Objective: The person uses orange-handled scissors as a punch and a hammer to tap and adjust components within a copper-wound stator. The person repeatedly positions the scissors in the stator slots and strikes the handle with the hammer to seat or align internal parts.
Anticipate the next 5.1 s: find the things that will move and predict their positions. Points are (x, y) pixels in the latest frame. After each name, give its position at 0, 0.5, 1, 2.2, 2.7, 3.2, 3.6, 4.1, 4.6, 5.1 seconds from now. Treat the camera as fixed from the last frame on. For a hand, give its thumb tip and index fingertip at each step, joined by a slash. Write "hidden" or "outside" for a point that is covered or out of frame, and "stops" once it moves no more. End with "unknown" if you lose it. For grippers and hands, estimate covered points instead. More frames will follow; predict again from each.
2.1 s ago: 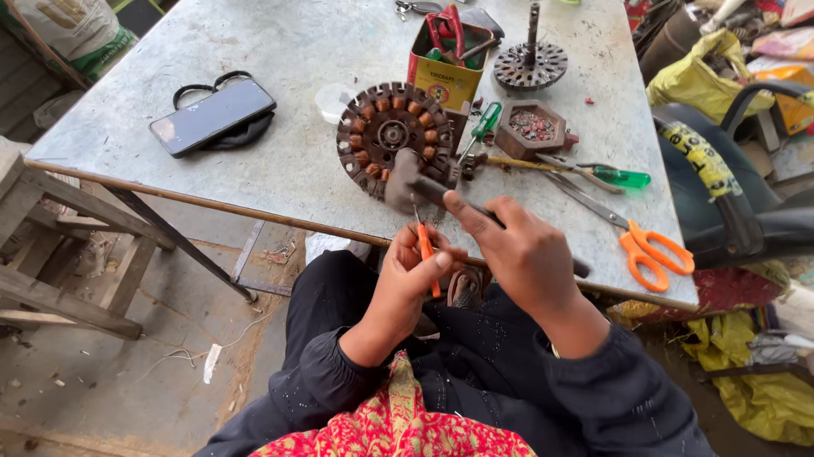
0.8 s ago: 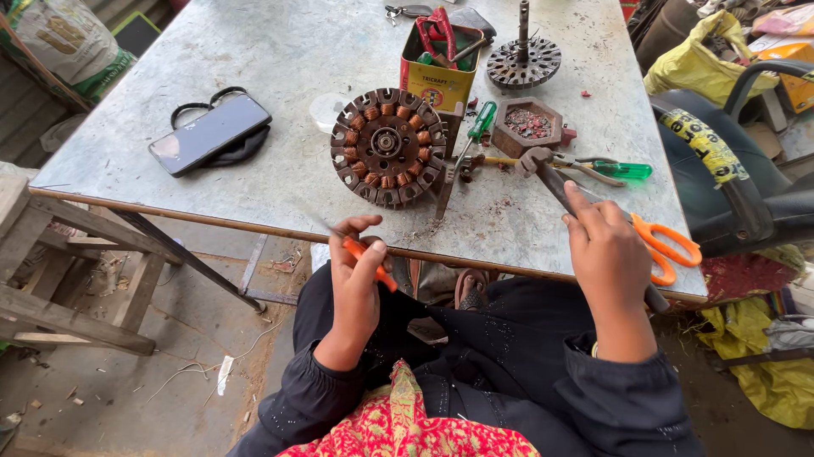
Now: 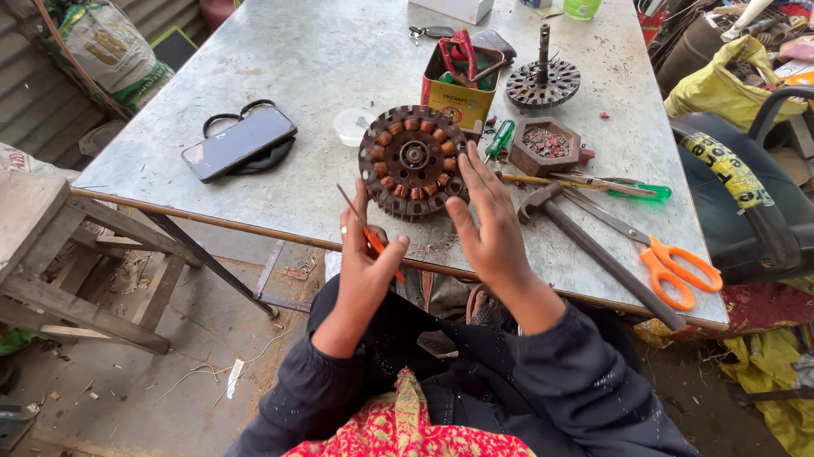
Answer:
small orange-handled scissors: (371, 236) (336, 210) (364, 236) (373, 246) (371, 248) (376, 246) (370, 232) (388, 292) (405, 305) (453, 309)
copper-wound stator: (413, 160) (408, 162) (410, 161) (434, 187) (434, 186) (433, 185) (434, 175) (414, 183) stops
left hand: (403, 243)/(357, 180) (366, 216)/(342, 160) (393, 221)/(349, 169) (410, 236)/(380, 190) (410, 248)/(377, 192) (421, 243)/(383, 183) (400, 222)/(376, 174) (389, 268)/(377, 239) (415, 289)/(433, 268) (412, 281)/(410, 256)
right hand: (447, 204)/(464, 154) (419, 252)/(459, 188) (448, 191)/(470, 133) (455, 240)/(489, 185) (439, 250)/(490, 185) (443, 253)/(501, 146) (418, 236)/(488, 164) (429, 308)/(429, 286) (430, 334)/(426, 301) (450, 335)/(441, 308)

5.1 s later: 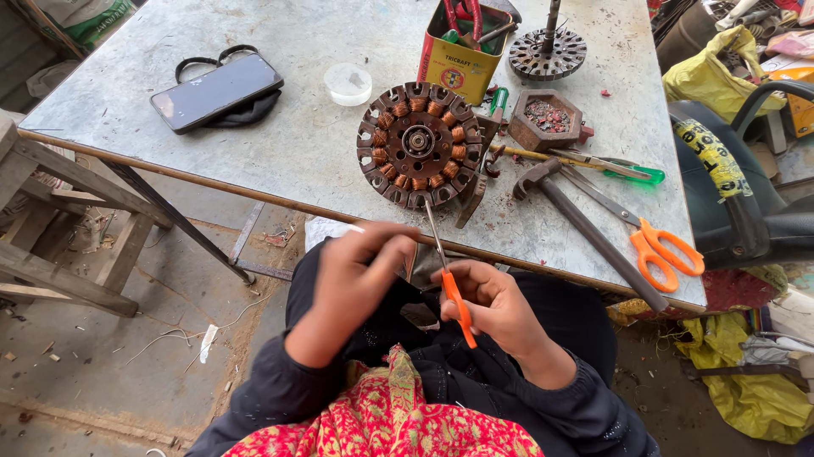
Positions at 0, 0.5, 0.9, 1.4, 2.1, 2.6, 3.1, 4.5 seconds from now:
small orange-handled scissors: (449, 279) (454, 257) (448, 244) (469, 233) (455, 235) (452, 234) (440, 242) (423, 240)
claw hammer: (589, 232) (589, 232) (589, 232) (589, 232) (589, 232) (589, 232) (589, 232) (507, 199)
left hand: (411, 248)/(408, 222) (408, 224)/(364, 88) (413, 217)/(364, 95) (407, 215)/(364, 96) (365, 118)/(385, 79) (357, 175)/(330, 135) (476, 281)/(460, 213) (454, 276)/(455, 236)
right hand: (446, 305)/(436, 277) (460, 276)/(441, 272) (442, 267)/(441, 247) (464, 255)/(460, 244) (447, 254)/(442, 249) (447, 255)/(440, 243) (440, 264)/(467, 251) (504, 211)/(498, 178)

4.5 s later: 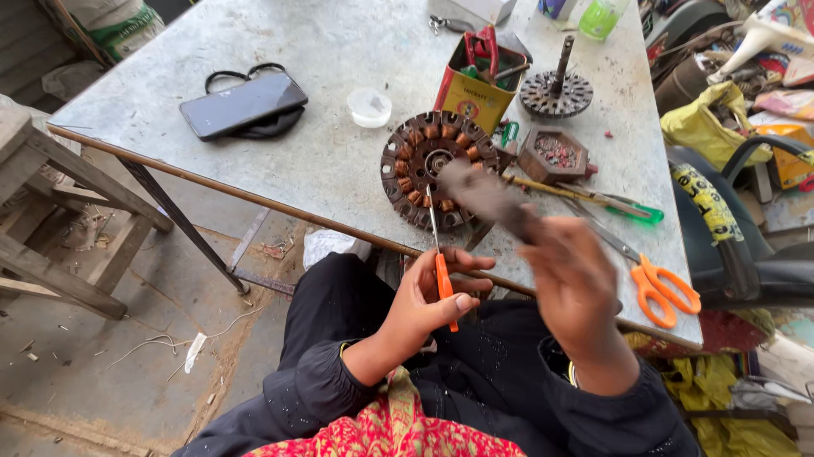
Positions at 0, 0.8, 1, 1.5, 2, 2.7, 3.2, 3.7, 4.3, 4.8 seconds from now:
small orange-handled scissors: (440, 261) (433, 258) (436, 257) (428, 270) (436, 268) (418, 264) (438, 272) (463, 280) (485, 301) (534, 296)
claw hammer: (528, 228) (551, 216) (507, 227) (519, 231) (536, 245) (607, 265) (600, 269) stops
left hand: (469, 298)/(470, 260) (451, 283)/(461, 263) (448, 275)/(457, 263) (436, 253)/(442, 264) (438, 249)/(445, 267) (427, 250)/(422, 272) (449, 271)/(450, 279) (458, 276)/(476, 280) (474, 302)/(491, 276) (427, 258)/(419, 240)
right hand: (522, 240)/(521, 209) (535, 239)/(544, 209) (507, 248)/(495, 216) (516, 249)/(509, 214) (521, 249)/(525, 224) (586, 258)/(597, 235) (576, 258)/(583, 237) (482, 323)/(475, 303) (481, 325)/(478, 291) (520, 322)/(517, 293)

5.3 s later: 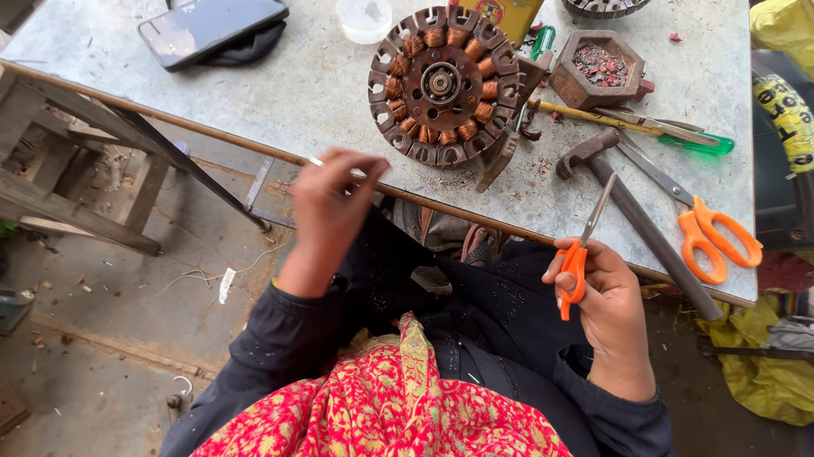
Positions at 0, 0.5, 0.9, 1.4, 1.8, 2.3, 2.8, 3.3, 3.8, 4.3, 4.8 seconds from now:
small orange-handled scissors: (579, 251) (574, 245) (571, 244) (560, 250) (497, 249) (493, 222) (490, 211) (497, 204) (489, 208) (484, 207) (492, 205)
left hand: (386, 166)/(381, 162) (351, 105)/(347, 95) (353, 144)/(356, 125) (355, 111)/(359, 65) (415, 196)/(350, 31) (434, 185)/(378, 31) (432, 186)/(380, 34) (436, 181)/(351, 43) (425, 210)/(386, 178) (452, 180)/(370, 45) (449, 177)/(363, 60)
right hand: (562, 277)/(561, 243) (559, 270)/(556, 240) (556, 268)/(556, 239) (545, 278)/(543, 249) (493, 284)/(477, 249) (482, 247)/(482, 231) (472, 244)/(477, 217) (492, 232)/(484, 205) (482, 234)/(489, 201) (465, 238)/(512, 198) (491, 231)/(483, 199)

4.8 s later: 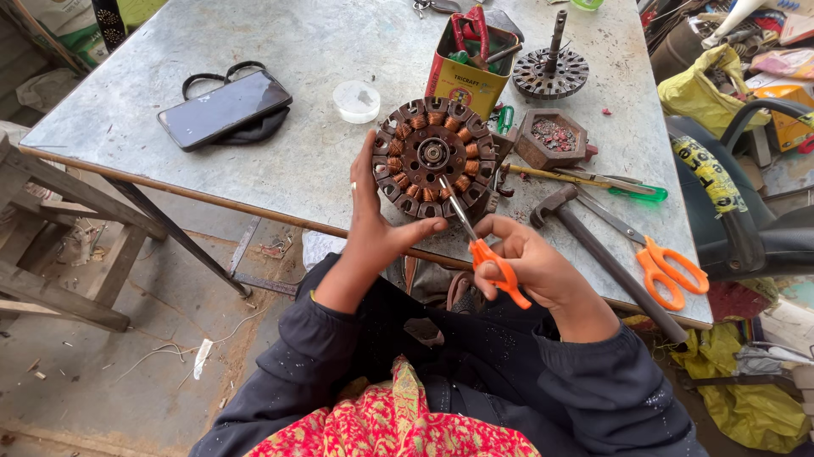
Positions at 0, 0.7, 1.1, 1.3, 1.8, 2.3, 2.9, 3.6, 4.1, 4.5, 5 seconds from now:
small orange-handled scissors: (480, 249) (472, 251) (450, 263) (445, 262) (435, 262) (436, 261) (433, 263) (435, 255) (431, 257) (431, 259) (430, 265)
claw hammer: (605, 259) (605, 259) (605, 259) (593, 253) (578, 243) (566, 239) (535, 236) (531, 228) (555, 226) (556, 226) (558, 234)
left hand: (442, 227)/(366, 140) (510, 286)/(491, 228) (474, 298)/(474, 257) (465, 296)/(466, 258) (448, 296)/(459, 261) (444, 290)/(456, 262) (437, 278)/(450, 260) (434, 268)/(446, 259) (429, 263)/(442, 259) (433, 268)/(443, 263) (442, 276)/(446, 264)
right hand: (482, 270)/(471, 244) (479, 273)/(494, 268) (571, 252)/(583, 232) (575, 249)/(588, 235) (570, 267)/(588, 236) (538, 252)/(550, 226) (517, 245)/(514, 201) (509, 240)/(497, 192) (543, 239)/(534, 196) (542, 240)/(542, 196) (545, 252)/(565, 208)

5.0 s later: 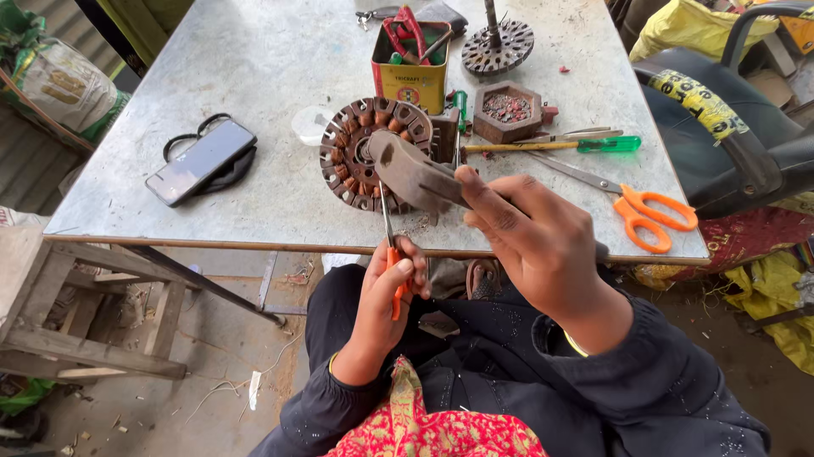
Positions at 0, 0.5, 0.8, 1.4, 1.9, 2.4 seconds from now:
small orange-handled scissors: (393, 256) (397, 263) (404, 267) (427, 273) (431, 273) (449, 244)
claw hammer: (471, 199) (551, 197) (588, 225) (577, 222) stops
left hand: (406, 264)/(410, 253) (412, 285)/(418, 258) (400, 269)/(422, 261) (420, 265)/(447, 265) (418, 271)/(446, 259) (392, 248)/(336, 211)
right hand: (468, 220)/(455, 173) (530, 201)/(535, 165) (552, 219)/(558, 196) (446, 319)/(441, 275) (438, 304)/(429, 270) (456, 259)/(443, 249)

